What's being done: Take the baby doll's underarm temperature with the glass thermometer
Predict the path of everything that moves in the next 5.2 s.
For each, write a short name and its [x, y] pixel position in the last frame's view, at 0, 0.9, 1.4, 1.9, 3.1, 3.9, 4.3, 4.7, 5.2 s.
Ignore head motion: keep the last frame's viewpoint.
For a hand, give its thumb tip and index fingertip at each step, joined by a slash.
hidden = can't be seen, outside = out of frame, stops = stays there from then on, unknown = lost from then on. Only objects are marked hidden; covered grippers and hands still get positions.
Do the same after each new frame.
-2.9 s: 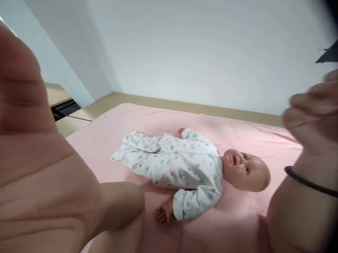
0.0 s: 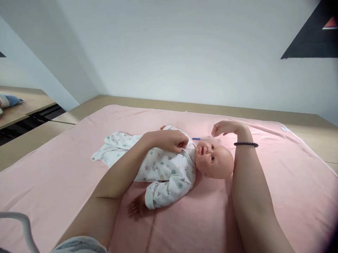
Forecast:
white patterned baby shirt: [169, 169] [171, 170] [168, 168] [164, 169] [162, 168] [160, 168] stops
left hand: [179, 150]/[180, 150] [180, 148]/[180, 148] [174, 149]/[174, 145] [164, 151]/[162, 151] [162, 141]/[157, 150] [161, 147]/[159, 147] [149, 149]/[151, 150] [143, 150]/[148, 150] [142, 150]/[148, 152]
right hand: [215, 136]/[214, 135] [190, 144]/[187, 150] [192, 139]/[192, 144] [182, 146]/[176, 151] [174, 141]/[177, 144] [170, 135]/[173, 142] [172, 135]/[168, 137] [158, 145]/[159, 150] [156, 148]/[155, 151]

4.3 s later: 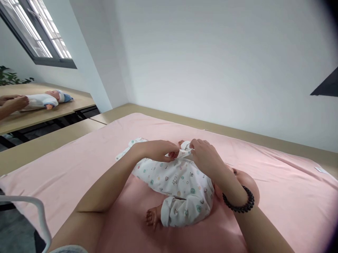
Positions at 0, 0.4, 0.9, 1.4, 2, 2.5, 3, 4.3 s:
white patterned baby shirt: [181, 181] [181, 184] [180, 184] [179, 183] [180, 183] [181, 181] [184, 183] [187, 187]
left hand: [172, 160]/[173, 161] [167, 160]/[172, 161] [167, 159]/[172, 162] [169, 157]/[172, 158] [170, 156]/[172, 158] [173, 151]/[171, 156] [173, 160]/[172, 164] [154, 200]/[155, 211]
right hand: [195, 150]/[190, 151] [181, 157]/[180, 162] [178, 160]/[176, 162] [179, 156]/[178, 161] [180, 155]/[178, 160] [182, 154]/[183, 160] [189, 150]/[187, 152] unknown

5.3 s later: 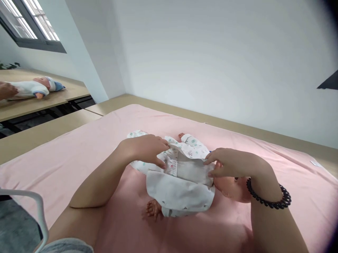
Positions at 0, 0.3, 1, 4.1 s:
glass thermometer with blue tip: [218, 154] [218, 154] [218, 154] [212, 111]
right hand: [210, 174]/[206, 168] [210, 159]/[207, 149] [230, 156]/[225, 152] [246, 128]/[255, 115]

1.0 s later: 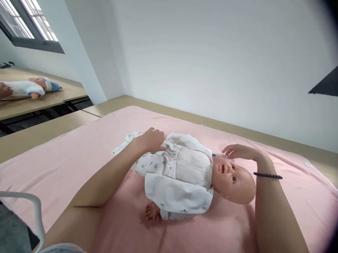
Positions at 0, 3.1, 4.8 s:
glass thermometer with blue tip: [218, 155] [211, 115] [239, 132]
left hand: [166, 148]/[162, 143] [179, 110]/[180, 99] [176, 124]/[172, 130]
right hand: [228, 158]/[223, 155] [243, 132]/[251, 119] [326, 114]/[286, 109]

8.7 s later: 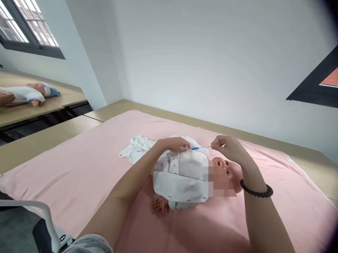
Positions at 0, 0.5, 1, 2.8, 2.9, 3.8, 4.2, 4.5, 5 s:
glass thermometer with blue tip: [202, 148] [198, 153] hidden hidden hidden hidden hidden hidden hidden
white patterned baby shirt: [182, 180] [182, 180] [182, 177] [184, 182] [184, 181] [179, 178] [179, 175] [184, 166] [184, 176]
left hand: [187, 150]/[189, 151] [185, 156]/[188, 158] [186, 151]/[188, 152] [181, 144]/[182, 144] [181, 144]/[182, 143] [167, 155]/[170, 154] [170, 179]/[166, 171] [172, 196]/[167, 189] [177, 165]/[177, 166]
right hand: [213, 145]/[213, 147] [205, 155]/[204, 154] [204, 155]/[204, 157] [201, 154]/[197, 148] [201, 153]/[199, 148] [200, 161]/[202, 166] [189, 197]/[185, 188] [187, 196]/[183, 196] [191, 167]/[193, 169]

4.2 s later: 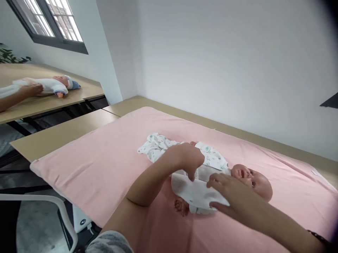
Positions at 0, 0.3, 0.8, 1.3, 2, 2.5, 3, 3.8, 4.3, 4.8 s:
white patterned baby shirt: [203, 179] [208, 170] [207, 180] [208, 177] [202, 173] stops
left hand: [193, 181]/[190, 173] [198, 200]/[193, 192] [200, 167]/[199, 168] [206, 165]/[194, 161] [201, 141]/[195, 143] [200, 136]/[198, 145] [201, 137]/[196, 144] stops
right hand: [211, 202]/[206, 192] [208, 200]/[205, 200] [214, 171]/[216, 174] [233, 170]/[229, 170] [238, 159]/[235, 156] [247, 146]/[227, 145] [243, 148]/[225, 147] [241, 151]/[221, 150] [241, 153]/[221, 151] [242, 154]/[222, 152]

